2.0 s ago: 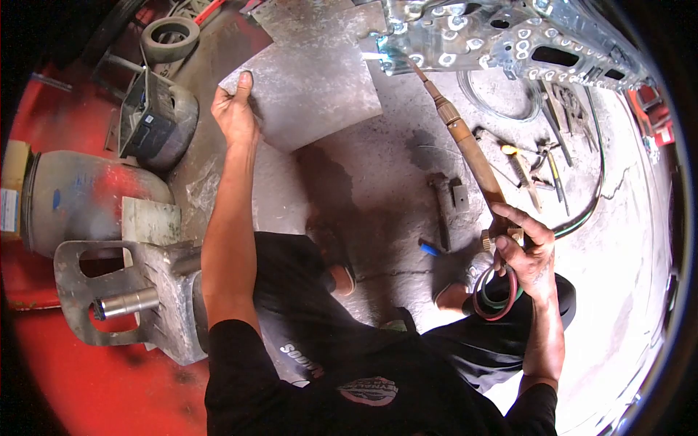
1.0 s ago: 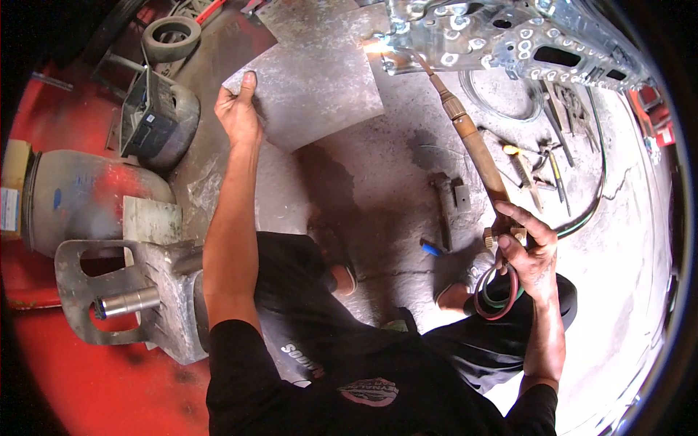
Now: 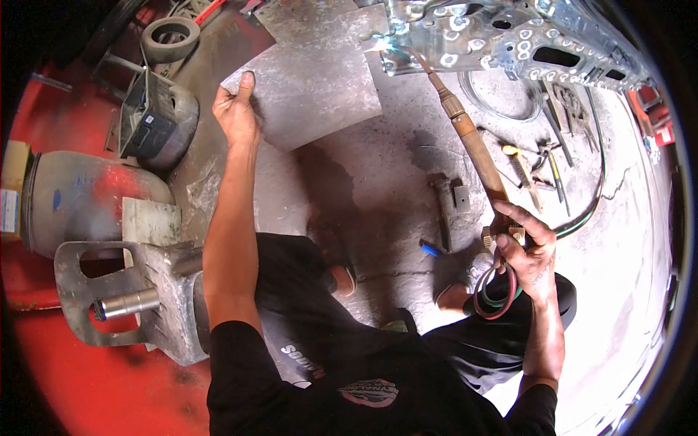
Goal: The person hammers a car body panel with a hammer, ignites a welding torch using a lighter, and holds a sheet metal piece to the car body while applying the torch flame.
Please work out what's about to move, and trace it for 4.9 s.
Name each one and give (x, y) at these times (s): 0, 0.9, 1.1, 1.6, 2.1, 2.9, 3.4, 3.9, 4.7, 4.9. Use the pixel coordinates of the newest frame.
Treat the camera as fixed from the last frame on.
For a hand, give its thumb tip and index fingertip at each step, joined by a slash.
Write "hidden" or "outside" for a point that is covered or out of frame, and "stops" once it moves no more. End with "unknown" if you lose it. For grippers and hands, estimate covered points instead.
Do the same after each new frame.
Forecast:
gas welding torch with hoses: (477, 148) (477, 143) (477, 143) (472, 137) (472, 136) (471, 135) (472, 135) (472, 136) (471, 152) (473, 150)
right hand: (496, 243)/(496, 209) (495, 236)/(496, 199) (494, 236)/(495, 201) (489, 227)/(490, 193) (489, 227)/(490, 191) (490, 225)/(491, 190) (490, 224)/(491, 189) (491, 224)/(491, 189) (495, 242)/(494, 206) (497, 242)/(495, 206)

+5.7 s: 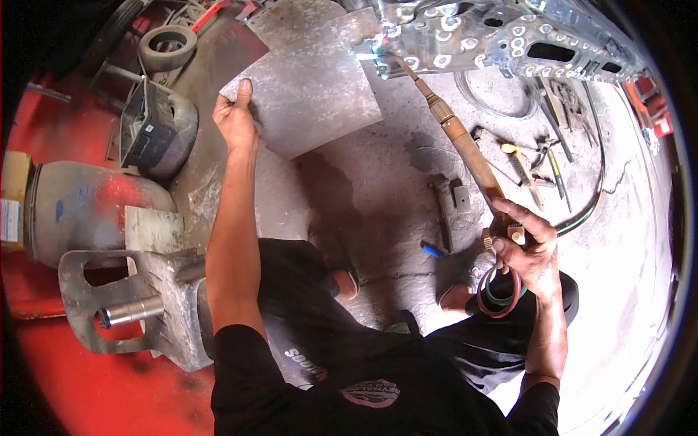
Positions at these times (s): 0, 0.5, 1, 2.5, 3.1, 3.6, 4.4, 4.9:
gas welding torch with hoses: (470, 152) (468, 152) (472, 146) (470, 125) (470, 118) (474, 112) (474, 107) (474, 106)
left hand: (246, 82)/(242, 78) (246, 81)/(243, 79) (247, 82)/(243, 80) (239, 88)/(242, 99) (230, 90)/(239, 97) stops
right hand: (493, 249)/(494, 207) (494, 246)/(493, 202) (498, 241)/(499, 197) (498, 224)/(496, 176) (503, 219)/(500, 169) (515, 217)/(506, 167) (519, 214)/(510, 160) (519, 214)/(511, 158)

